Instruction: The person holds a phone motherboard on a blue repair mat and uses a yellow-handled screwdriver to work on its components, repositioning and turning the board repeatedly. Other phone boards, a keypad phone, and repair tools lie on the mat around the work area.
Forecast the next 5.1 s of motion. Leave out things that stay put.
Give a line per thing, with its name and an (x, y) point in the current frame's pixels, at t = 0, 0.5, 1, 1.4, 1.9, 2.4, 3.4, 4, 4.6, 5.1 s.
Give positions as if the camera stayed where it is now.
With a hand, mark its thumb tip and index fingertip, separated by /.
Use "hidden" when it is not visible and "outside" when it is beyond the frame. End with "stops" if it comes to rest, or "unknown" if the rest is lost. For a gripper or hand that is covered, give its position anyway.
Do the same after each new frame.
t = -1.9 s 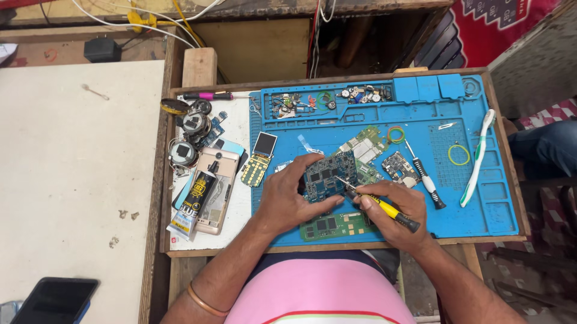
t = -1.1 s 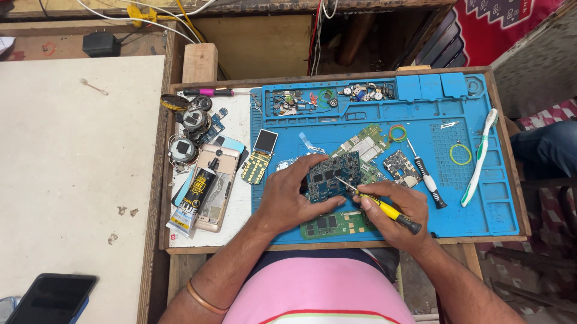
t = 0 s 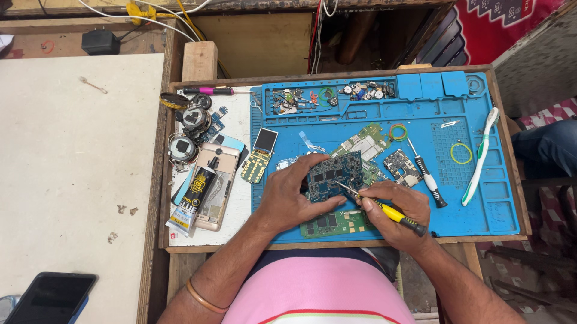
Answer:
blue motherboard with black chips: (335, 176) (334, 178) (332, 180) (330, 168) (327, 173) (329, 168) (323, 170) (324, 168) (321, 185) (316, 211)
yellow-handled screwdriver: (389, 212) (387, 209) (386, 219) (384, 201) (381, 209) (381, 200) (377, 207) (377, 200) (372, 217) (369, 244)
left hand: (343, 203)/(326, 155) (342, 205)/(326, 157) (341, 204)/(322, 157) (339, 195)/(320, 147) (336, 196)/(317, 150) (337, 194)/(320, 147) (333, 195)/(315, 149) (332, 192)/(315, 145) (328, 213)/(311, 166) (325, 236)/(308, 189)
right hand: (368, 201)/(364, 192) (365, 200)/(363, 190) (366, 207)/(362, 199) (362, 192)/(360, 182) (360, 199)/(357, 191) (360, 192)/(357, 182) (357, 197)/(355, 189) (356, 190)/(354, 179) (350, 209)/(349, 199) (347, 233)/(346, 222)

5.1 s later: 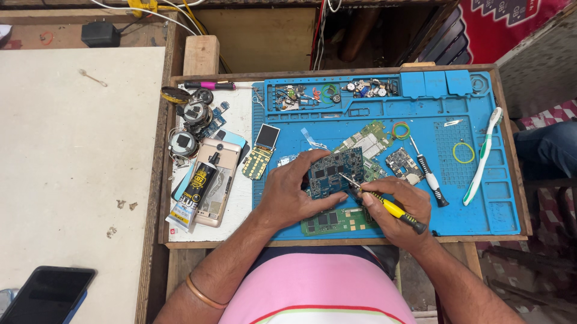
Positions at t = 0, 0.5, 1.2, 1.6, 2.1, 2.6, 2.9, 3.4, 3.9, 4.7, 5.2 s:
blue motherboard with black chips: (335, 174) (337, 174) (334, 183) (327, 178) (345, 218) (344, 216) (343, 216) (343, 209) (332, 210) (313, 214) (311, 215)
yellow-handled screwdriver: (389, 207) (392, 207) (403, 223) (419, 205) (393, 207) (388, 208) (386, 208) (386, 202) (371, 204) (352, 208) (350, 211)
left hand: (345, 199)/(327, 152) (345, 200)/(327, 153) (344, 210)/(323, 162) (339, 208)/(315, 159) (346, 257)/(336, 195) (344, 252)/(336, 192) (343, 251)/(336, 192) (343, 244)/(335, 183) (333, 244)/(323, 186) (313, 252)/(304, 190) (310, 254)/(304, 192)
right hand: (367, 197)/(366, 186) (368, 197)/(365, 190) (383, 210)/(377, 207) (401, 199)/(396, 188) (370, 215)/(374, 187) (356, 241)/(367, 188) (354, 247)/(366, 188) (355, 240)/(366, 183) (342, 237)/(353, 186) (323, 238)/(336, 189) (323, 246)/(335, 192)

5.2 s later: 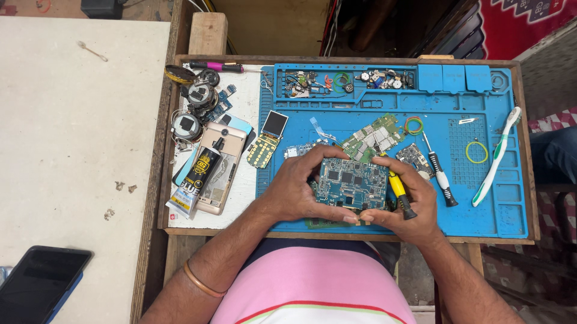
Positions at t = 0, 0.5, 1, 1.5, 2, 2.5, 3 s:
blue motherboard with black chips: (352, 184) (356, 183) (356, 185) (355, 188) (356, 191) (354, 193) (351, 197)
yellow-handled screwdriver: (395, 183) (401, 187) (402, 188) (401, 191) (400, 194) (399, 194) (396, 196)
left hand: (351, 224)/(345, 159) (350, 219)/(344, 154) (350, 224)/(345, 157) (346, 230)/(342, 162) (346, 233)/(342, 164) (344, 234)/(337, 165) (339, 244)/(329, 173)
right hand: (361, 219)/(378, 162) (362, 217)/(389, 166) (362, 220)/(387, 167) (362, 224)/(387, 170) (362, 228)/(385, 173) (361, 225)/(386, 172) (361, 232)/(383, 171)

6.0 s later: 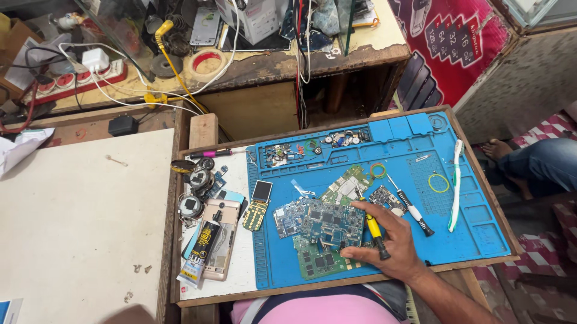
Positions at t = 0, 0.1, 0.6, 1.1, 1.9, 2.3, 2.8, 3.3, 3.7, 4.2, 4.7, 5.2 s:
blue motherboard with black chips: (334, 226) (336, 223) (343, 218) (321, 210) (321, 206) (320, 205) (316, 200) (320, 197) (324, 202) stops
yellow-handled screwdriver: (372, 225) (373, 223) (382, 217) (383, 209) (385, 231) (384, 232) (398, 219) (402, 223) (391, 230) (387, 230) stops
left hand: outside outside (320, 257)/(311, 174) (318, 241)/(305, 192) (324, 234)/(301, 190) (323, 234)/(300, 190) (321, 231)/(296, 185) (325, 229)/(299, 184) (326, 232)/(306, 186) (327, 234)/(307, 188) (326, 230)/(305, 185) (325, 230)/(305, 184)
right hand: (343, 257)/(353, 205) (345, 254)/(356, 203) (355, 249)/(365, 196) (358, 224)/(369, 186) (369, 227)/(364, 211) (368, 228)/(365, 212) (386, 211)/(382, 196) (387, 217)/(386, 202) (375, 223)/(372, 208) (371, 223)/(369, 208) (374, 219)/(373, 203) (369, 220)/(367, 204)

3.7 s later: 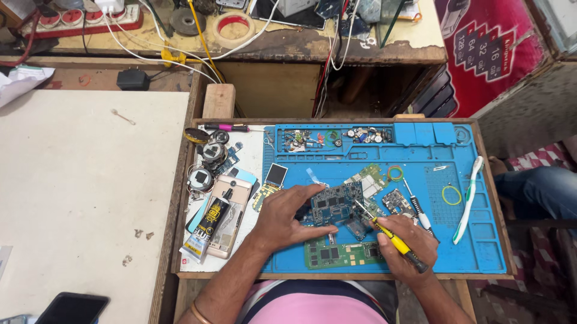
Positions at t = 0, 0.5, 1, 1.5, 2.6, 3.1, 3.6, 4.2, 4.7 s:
blue motherboard with black chips: (337, 204) (338, 206) (337, 202) (336, 202) (338, 209) (339, 211) (339, 210) (340, 214) (341, 218)
yellow-handled screwdriver: (396, 240) (392, 239) (394, 234) (390, 235) (383, 240) (379, 242) (379, 240) (382, 246) (375, 249)
left hand: (335, 232)/(322, 186) (334, 234)/(322, 188) (334, 230)/(321, 184) (333, 230)/(321, 184) (335, 237)/(324, 192) (335, 239)/(323, 194) (335, 239)/(323, 194) (337, 243)/(325, 197) (337, 247)/(327, 201)
right hand: (381, 231)/(382, 217) (377, 230)/(379, 216) (380, 226)/(382, 212) (375, 227)/(377, 213) (368, 236)/(368, 221) (365, 239)/(363, 223) (366, 238)/(365, 223) (368, 240)/(367, 226) (361, 246)/(360, 230)

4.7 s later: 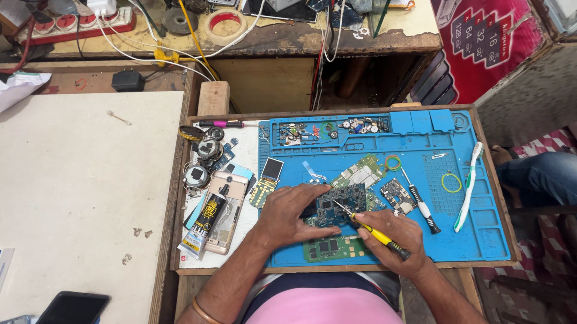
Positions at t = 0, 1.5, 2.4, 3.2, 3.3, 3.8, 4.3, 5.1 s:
blue motherboard with black chips: (341, 205) (341, 205) (342, 207) (341, 205) (341, 204) (341, 204) (343, 216) (343, 220)
yellow-handled screwdriver: (376, 234) (376, 234) (371, 242) (378, 238) (380, 237) (400, 218) (396, 216) (395, 219)
left hand: (338, 234)/(326, 189) (338, 233)/(327, 188) (338, 237)/(328, 191) (336, 233)/(326, 187) (336, 233)/(326, 186) (336, 238)/(324, 184) (334, 253)/(328, 191) (335, 257)/(329, 195)
right hand: (362, 232)/(360, 216) (365, 234)/(361, 214) (360, 242)/(354, 224) (365, 236)/(359, 221) (367, 234)/(362, 219) (386, 215)/(383, 201) (362, 241)/(379, 203) (359, 247)/(379, 209)

